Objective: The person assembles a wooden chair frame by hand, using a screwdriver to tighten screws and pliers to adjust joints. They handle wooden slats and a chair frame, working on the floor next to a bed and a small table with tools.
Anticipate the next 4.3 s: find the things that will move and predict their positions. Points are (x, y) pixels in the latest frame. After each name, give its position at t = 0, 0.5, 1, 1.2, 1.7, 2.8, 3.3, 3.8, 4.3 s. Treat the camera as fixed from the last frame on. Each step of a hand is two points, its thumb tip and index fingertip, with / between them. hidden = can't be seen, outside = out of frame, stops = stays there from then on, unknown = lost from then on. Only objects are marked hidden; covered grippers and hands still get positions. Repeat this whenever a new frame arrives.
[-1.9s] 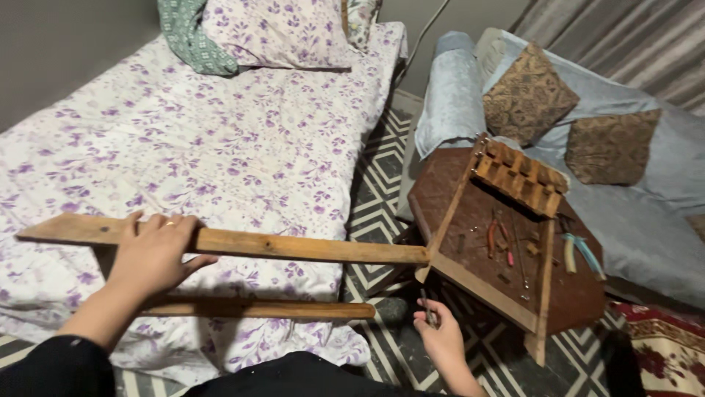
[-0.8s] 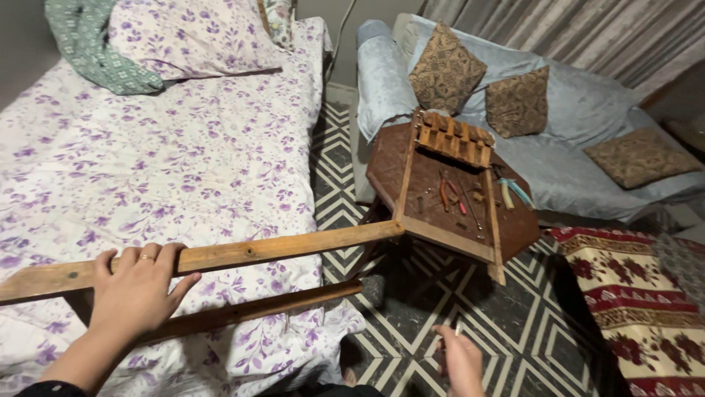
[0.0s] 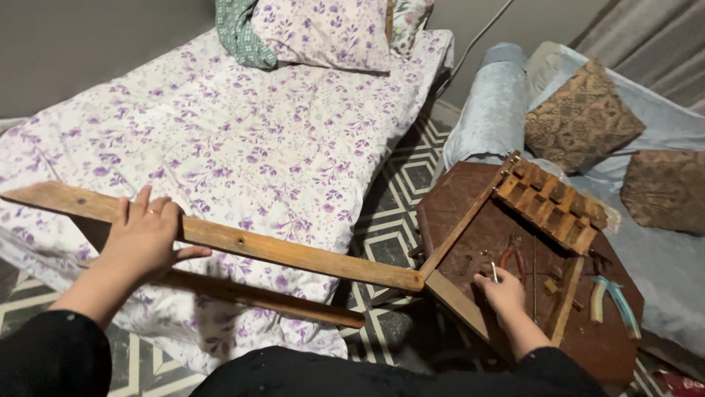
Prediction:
small green-handled screwdriver: (495, 273) (482, 264) (483, 261) (481, 256) (450, 236) (252, 221) (259, 218) (253, 227) (251, 228)
left hand: (207, 252)/(171, 207) (205, 258)/(168, 218) (202, 255)/(169, 215) (203, 255)/(169, 215) (204, 254)/(169, 212) (213, 252)/(177, 205) (216, 252)/(176, 208) (216, 253)/(178, 206) (223, 256)/(183, 205)
right hand: (478, 279)/(485, 274) (463, 265)/(475, 264) (465, 264)/(476, 258) (468, 260)/(474, 257) (430, 235)/(434, 222) (237, 234)/(241, 223) (237, 236)/(240, 219) (238, 238)/(239, 222) (243, 232)/(236, 219)

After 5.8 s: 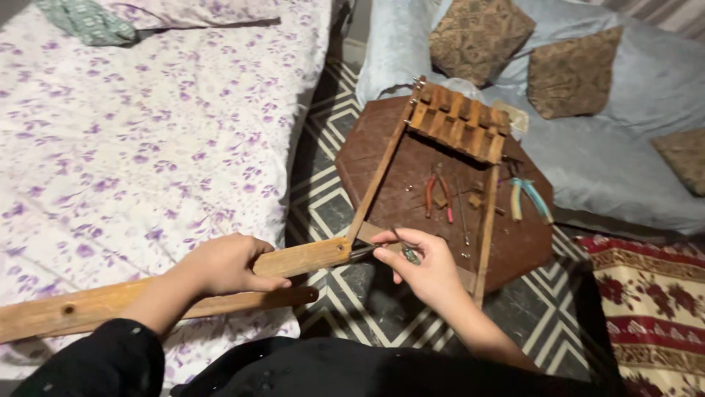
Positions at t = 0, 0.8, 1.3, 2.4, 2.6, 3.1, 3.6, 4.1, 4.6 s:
wooden chair frame with two long rails and a crossbar: (69, 311) (75, 298) (76, 297) (76, 288) (78, 288) (101, 272) (114, 259) (124, 257) (119, 260)
small green-handled screwdriver: (407, 250) (360, 271) (349, 274) (417, 279) (425, 279) (440, 236) (386, 213) stops
metal bolt: (365, 250) (346, 258) (343, 268) (342, 260) (341, 256) (345, 239) stops
left hand: (284, 290)/(265, 271) (288, 296)/(266, 276) (288, 297)/(265, 277) (285, 295)/(265, 271) (286, 292)/(271, 250) (280, 269)/(256, 248) (267, 261)/(263, 239) (264, 259)/(265, 241) (264, 269)/(264, 241)
right hand: (377, 254)/(374, 243) (352, 263)/(352, 250) (341, 264)/(360, 253) (375, 239)/(379, 239) (425, 252)/(416, 246) (434, 236)/(432, 222) (512, 220)/(535, 222) (511, 216)/(538, 222) (504, 207)/(514, 220)

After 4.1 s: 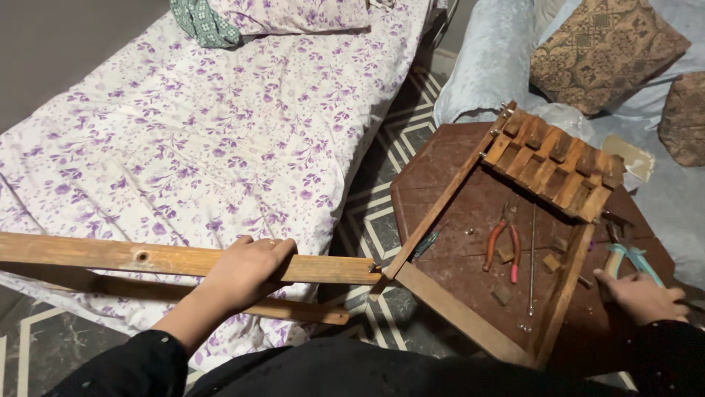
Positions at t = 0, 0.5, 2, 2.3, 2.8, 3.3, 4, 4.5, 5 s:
wooden chair frame with two long rails and a crossbar: (142, 257) (136, 260) (150, 211) (152, 210) (151, 214) (152, 213) (153, 211) (155, 212) (150, 216)
pliers with blue and cream handles: (626, 256) (614, 264) outside outside outside outside outside outside outside
metal bolt: (376, 268) (371, 265) (370, 279) (370, 283) stops
left hand: (278, 277)/(282, 258) (277, 287)/(281, 258) (270, 260)/(290, 250) (269, 263)/(288, 252) (266, 269)/(285, 257) (268, 268)/(286, 255) (269, 267)/(287, 255) (269, 266)/(290, 252) (281, 282)/(286, 252)
right hand: (593, 268)/(633, 282) (585, 256)/(597, 273) (442, 383)/(471, 384) (444, 385)/(469, 382) (449, 382)/(474, 376) (441, 386)/(462, 378) (445, 395)/(461, 382) (445, 395)/(458, 384) (434, 396)/(445, 381)

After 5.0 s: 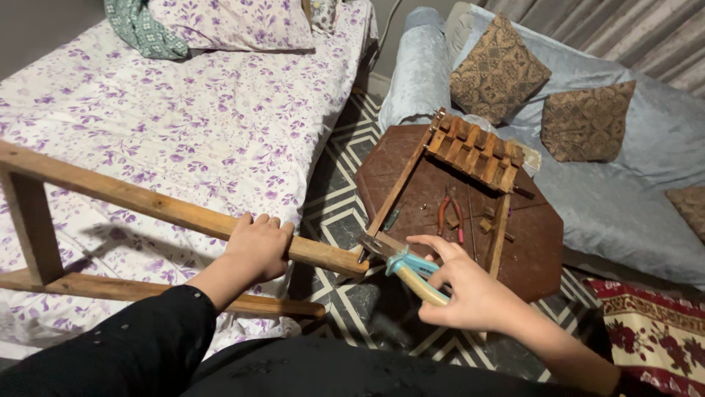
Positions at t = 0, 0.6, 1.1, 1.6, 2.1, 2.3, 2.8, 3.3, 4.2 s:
wooden chair frame with two long rails and a crossbar: (157, 205) (165, 208) (170, 216) (174, 216) (204, 200) (215, 199) (211, 200) (191, 208) (189, 214)
pliers with blue and cream handles: (404, 261) (390, 271) (364, 266) (356, 290) (411, 335) (430, 320) (436, 268) (444, 247) (406, 240)
metal bolt: (362, 255) (367, 254) (369, 245) (377, 240) (385, 207) (387, 204) (390, 216) (378, 226) (376, 233)
left hand: (281, 260)/(283, 235) (290, 261)/(287, 238) (296, 258)/(304, 231) (298, 253)/(305, 226) (325, 224)/(321, 204) (329, 221)/(324, 200) (327, 231)/(325, 209) (313, 240)/(313, 215) (310, 244)/(311, 218)
right hand: (427, 314)/(432, 306) (384, 325)/(402, 325) (322, 292)/(340, 307) (357, 295)/(344, 288) (400, 358)/(413, 330) (426, 346)/(434, 315) (471, 264)/(451, 275) (470, 243)/(432, 244) (442, 231)/(425, 248)

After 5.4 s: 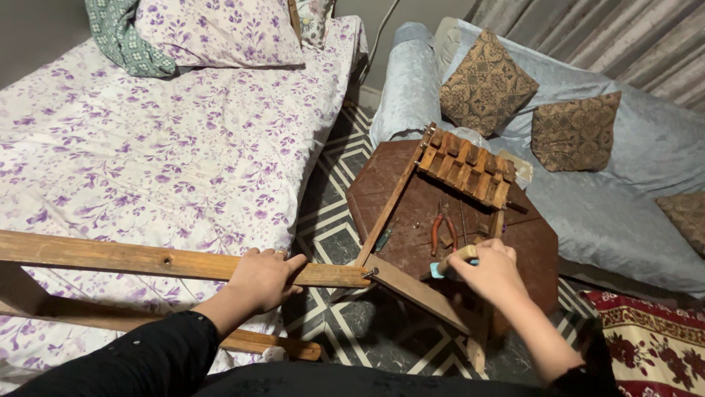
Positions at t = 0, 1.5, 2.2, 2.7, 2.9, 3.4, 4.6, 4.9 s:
pliers with blue and cream handles: (449, 265) (433, 254) (468, 243) (540, 301) (501, 289) (423, 265) (410, 259) (409, 263)
right hand: (455, 261)/(460, 260) (491, 245)/(490, 237) (500, 262)/(516, 246) (549, 306)/(544, 284) (548, 317)/(558, 299) (460, 266)/(440, 233) (438, 258)/(421, 221) (435, 263)/(419, 227)

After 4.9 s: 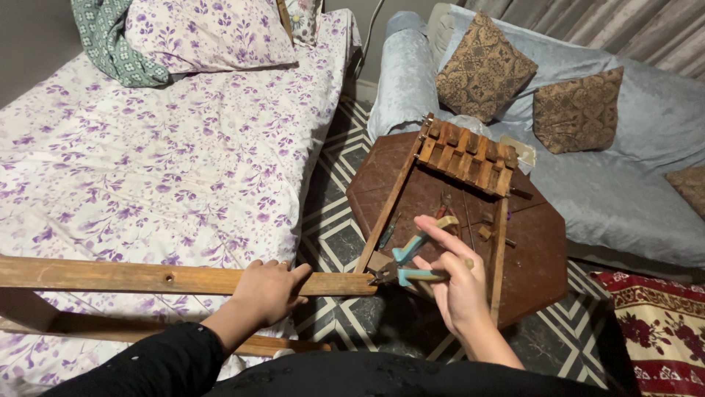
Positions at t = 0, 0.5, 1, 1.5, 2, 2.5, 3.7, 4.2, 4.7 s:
wooden chair frame with two long rails and a crossbar: (169, 279) (170, 281) (169, 282) (169, 279) (170, 280) (170, 283) (171, 282) (173, 279) (174, 301)
left hand: (305, 299)/(302, 274) (306, 299)/(304, 273) (306, 300)/(304, 275) (307, 300)/(304, 272) (306, 301)/(304, 273) (306, 302)/(303, 274) (307, 302)/(304, 275) (304, 305)/(300, 273) (307, 316)/(305, 288)
right hand: (439, 263)/(420, 226) (440, 262)/(418, 221) (440, 261)/(418, 213) (437, 260)/(416, 206) (439, 251)/(411, 201) (444, 265)/(417, 211) (434, 277)/(433, 227) (428, 242)/(447, 209) (418, 234)/(475, 222)

